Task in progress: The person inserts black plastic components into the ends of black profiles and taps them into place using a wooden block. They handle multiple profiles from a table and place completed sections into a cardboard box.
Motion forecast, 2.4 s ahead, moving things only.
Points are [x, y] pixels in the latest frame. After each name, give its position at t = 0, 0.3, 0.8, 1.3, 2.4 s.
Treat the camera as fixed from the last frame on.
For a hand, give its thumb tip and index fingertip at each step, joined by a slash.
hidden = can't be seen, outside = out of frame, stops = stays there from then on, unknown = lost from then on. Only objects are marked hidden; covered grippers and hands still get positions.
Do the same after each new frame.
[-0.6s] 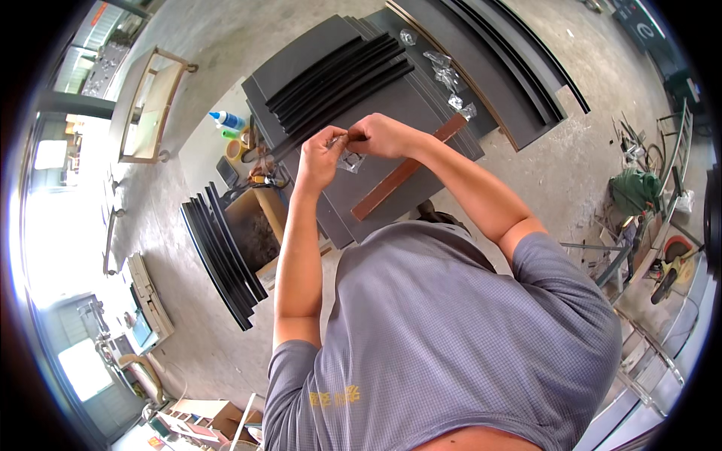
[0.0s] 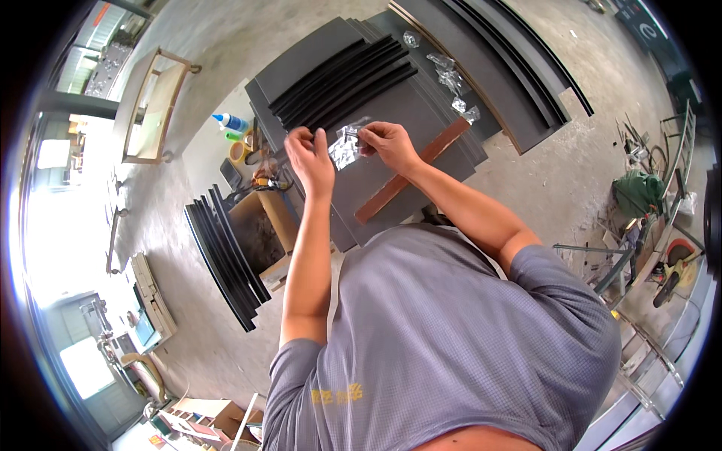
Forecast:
clear plastic bag: [349, 142] [351, 139] [360, 137] [377, 124] [377, 124]
curved black profile: [345, 107] [345, 107] [345, 107] [347, 108] [220, 285]
small black plastic end piece: hidden hidden [384, 129] [402, 127] [375, 178]
left hand: [318, 132]/[315, 136] [342, 145]/[346, 152] [348, 143]/[344, 149] [337, 129]/[329, 125] [238, 265]/[222, 251]
right hand: [359, 131]/[356, 138] [358, 139]/[354, 145] [384, 120]/[380, 122] [403, 131]/[406, 126] [387, 162]/[379, 160]

